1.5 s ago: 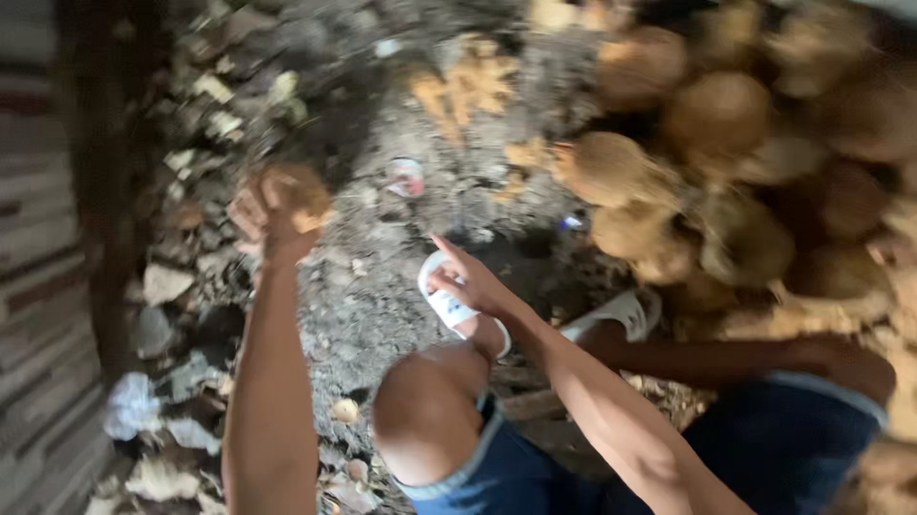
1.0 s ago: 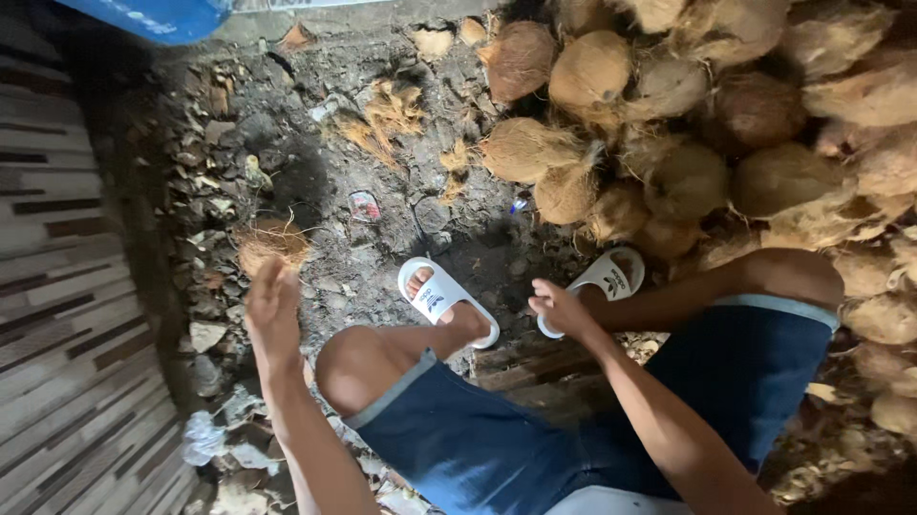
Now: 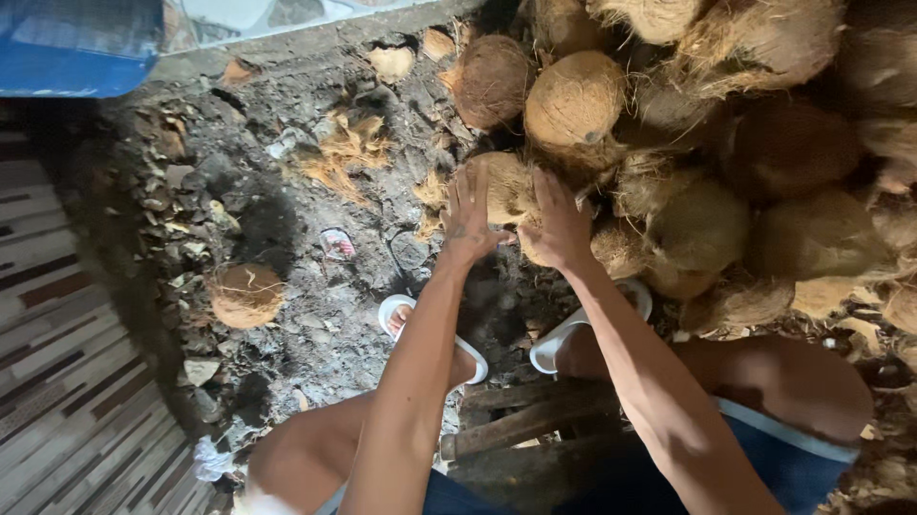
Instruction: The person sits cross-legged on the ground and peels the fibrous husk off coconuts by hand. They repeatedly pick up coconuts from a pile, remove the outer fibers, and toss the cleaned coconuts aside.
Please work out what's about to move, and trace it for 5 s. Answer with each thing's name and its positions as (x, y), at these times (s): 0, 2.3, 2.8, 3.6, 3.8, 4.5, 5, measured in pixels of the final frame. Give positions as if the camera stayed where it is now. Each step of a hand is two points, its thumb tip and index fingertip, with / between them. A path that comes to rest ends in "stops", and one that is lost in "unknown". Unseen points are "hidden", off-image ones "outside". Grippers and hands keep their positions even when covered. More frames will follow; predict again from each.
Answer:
large tan coconut with a fibrous tip: (503, 189) (539, 387) (554, 415) (525, 444) (531, 436) (524, 439) (527, 453)
left hand: (517, 243)/(485, 167) (467, 512)/(506, 445) (474, 514)/(524, 450) outside/(505, 445) outside/(504, 431) (482, 481)/(498, 415) (487, 503)/(489, 425)
right hand: (520, 235)/(538, 174) (592, 357)/(565, 344) (603, 397)/(577, 380) (586, 508)/outside (597, 486)/(586, 487) (564, 513)/(565, 506) outside

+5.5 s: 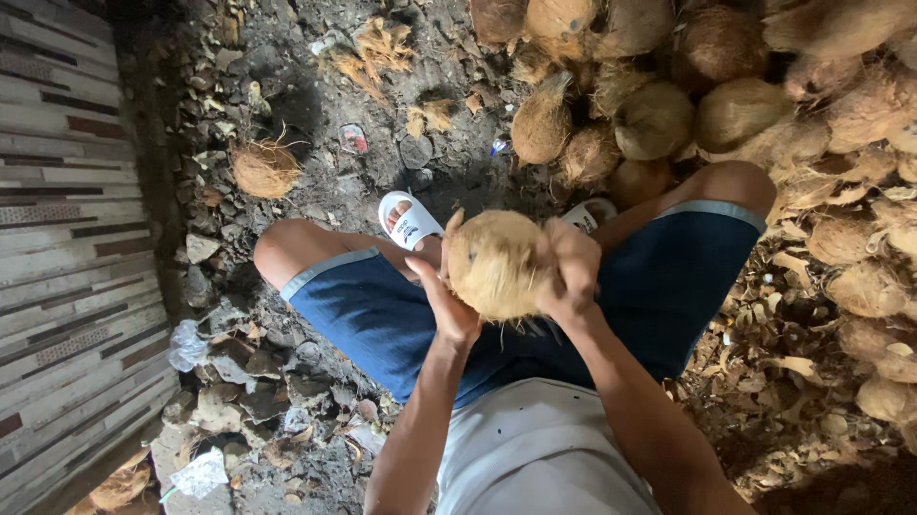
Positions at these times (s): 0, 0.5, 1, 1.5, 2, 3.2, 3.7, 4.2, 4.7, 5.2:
large tan coconut with a fibrous tip: (500, 265) (505, 268) (499, 267) (493, 260) (499, 257) (506, 252) (502, 257) (520, 256) (513, 256) (520, 250)
tuft of coconut husk fibers: hidden hidden hidden hidden hidden (564, 257) (562, 270) (589, 256) (576, 257) (595, 248)
left hand: (418, 262)/(469, 221) (463, 236)/(500, 240) (459, 227)/(496, 234) (445, 228)/(484, 226) (449, 222)/(491, 222) (459, 231)/(502, 230) (454, 232)/(505, 228) (469, 237)/(513, 235) (464, 233)/(518, 233) (464, 232)/(511, 226)
right hand: (544, 244)/(543, 264) (517, 309)/(532, 291) (516, 294)/(532, 299) (522, 255)/(532, 279) (530, 252)/(542, 303) (549, 243)/(534, 253) (534, 296)/(522, 257) (563, 241)/(568, 251) (531, 252)/(546, 260) (569, 238)/(565, 248)

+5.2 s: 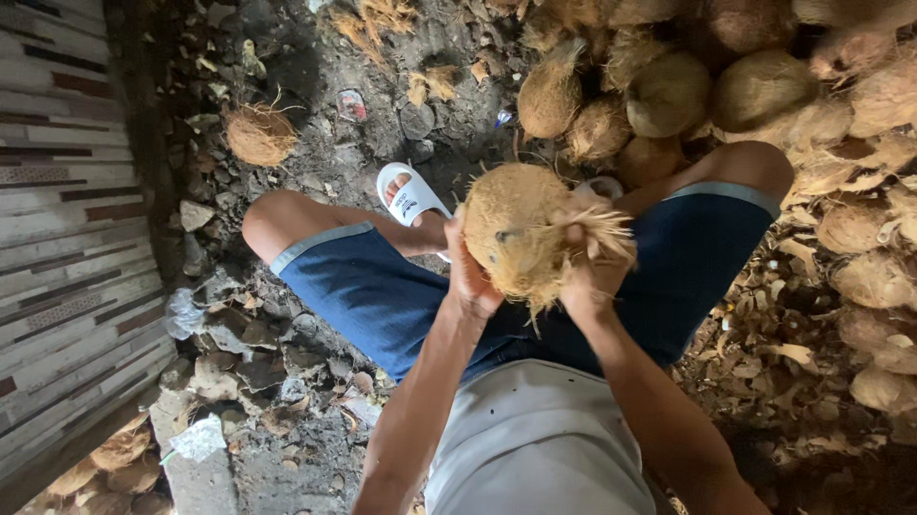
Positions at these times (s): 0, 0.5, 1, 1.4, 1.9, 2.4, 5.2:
large tan coconut with a fibrous tip: (517, 230) (499, 236) (496, 234) (490, 234) (490, 236) (462, 221) (479, 202)
tuft of coconut husk fibers: (596, 230) (584, 242) (589, 248) (575, 252) (585, 268) (580, 279) (386, 9)
left hand: (460, 210)/(509, 205) (446, 209)/(488, 199) (439, 209)/(473, 200) (438, 207)/(463, 192) (427, 206)/(461, 195) (404, 211)/(439, 194) (433, 223)/(471, 198)
right hand: (569, 219)/(565, 230) (529, 240)/(550, 265) (558, 249)/(563, 266) (540, 257)/(546, 276) (555, 262)/(557, 285) (562, 279)/(538, 262) (369, 44)/outside

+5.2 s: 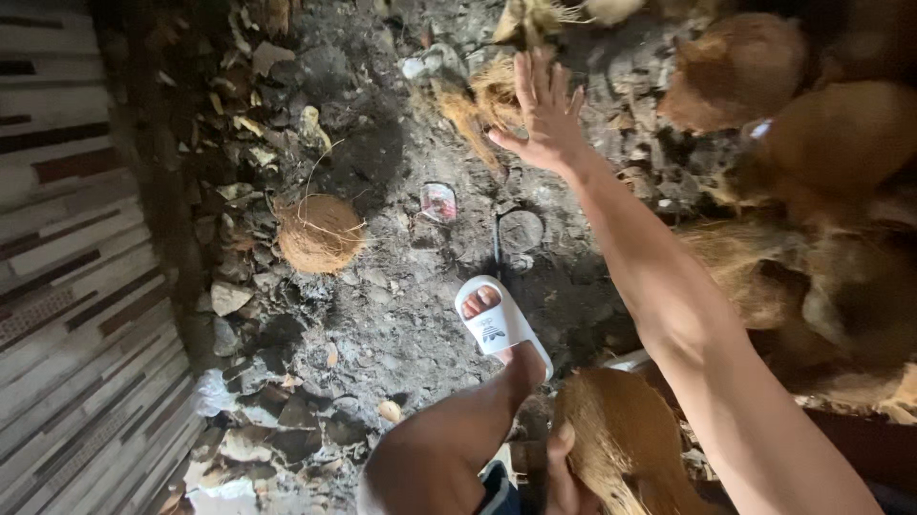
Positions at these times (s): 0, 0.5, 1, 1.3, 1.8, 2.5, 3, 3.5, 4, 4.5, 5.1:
large tan coconut with a fibrous tip: (623, 441) (615, 422) (674, 510) outside outside outside outside outside outside outside outside
left hand: (555, 443)/(610, 427) (551, 414)/(587, 379) outside/(612, 458) outside/(648, 484) outside outside/(628, 486) outside/(648, 514) outside/(638, 491) outside/(656, 510) outside/(644, 491) outside/(655, 511)
right hand: (487, 137)/(521, 61) (682, 370)/(626, 329) (743, 483)/(706, 461) outside/(739, 504) outside outside outside outside outside outside outside

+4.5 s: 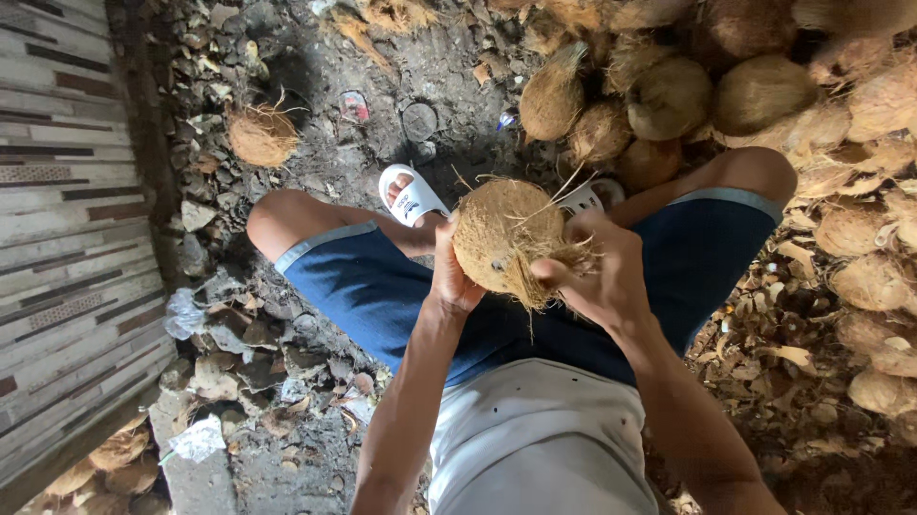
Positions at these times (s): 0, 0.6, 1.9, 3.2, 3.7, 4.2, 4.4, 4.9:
wispy bunch of coconut husk fibers: (577, 257) (588, 263) (579, 277) (560, 246) (560, 290) (561, 261) (557, 246) (562, 244)
left hand: (456, 212)/(493, 210) (459, 220)/(499, 217) (454, 222)/(494, 217) (439, 203)/(480, 202) (477, 190)/(497, 199) (493, 201)/(459, 197) (488, 196)/(463, 194) (489, 184)/(455, 180)
right hand: (543, 262)/(566, 249) (554, 249)/(566, 295) (556, 274)/(570, 310) (542, 270)/(544, 232) (534, 284)/(524, 273) (534, 249)/(531, 240) (532, 235)/(529, 238) (546, 260)/(540, 221)

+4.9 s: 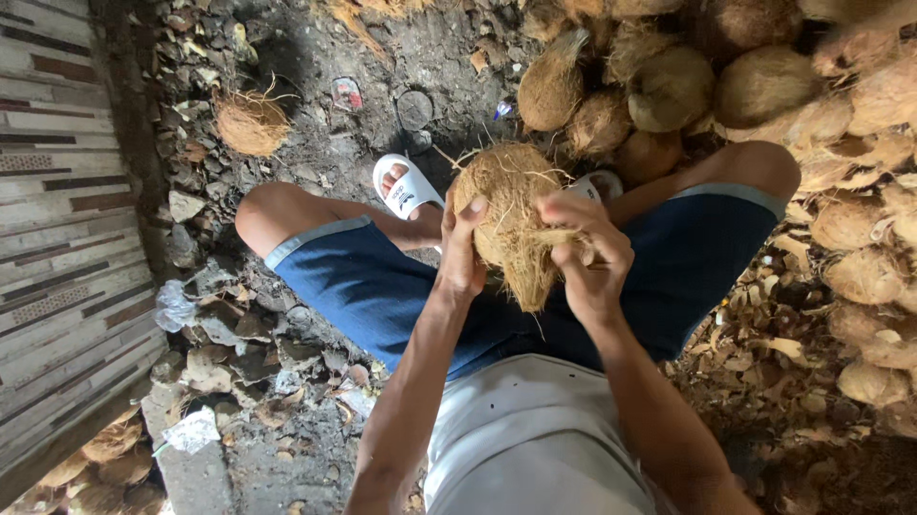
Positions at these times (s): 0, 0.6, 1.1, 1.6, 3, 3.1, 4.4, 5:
large tan coconut with a fibrous tip: (512, 217) (511, 226) (505, 216) (514, 219) (525, 226) (521, 221) (536, 220) (539, 206)
wispy bunch of coconut husk fibers: (567, 240) (569, 240) (557, 229) (561, 233) (565, 242) (562, 237) (581, 243) (595, 220)
left hand: (493, 176)/(456, 169) (489, 201)/(465, 186) (481, 182)/(456, 181) (489, 179)/(468, 183) (498, 202)/(495, 186) (496, 198)/(498, 184) (516, 197)/(512, 189) (525, 154)/(505, 152)
right hand: (551, 256)/(545, 215) (545, 229)/(537, 231) (556, 252)/(548, 205) (545, 230)/(537, 216) (578, 227)/(551, 250) (571, 234)/(536, 242) (647, 193)/(616, 252) (635, 223)/(604, 180)

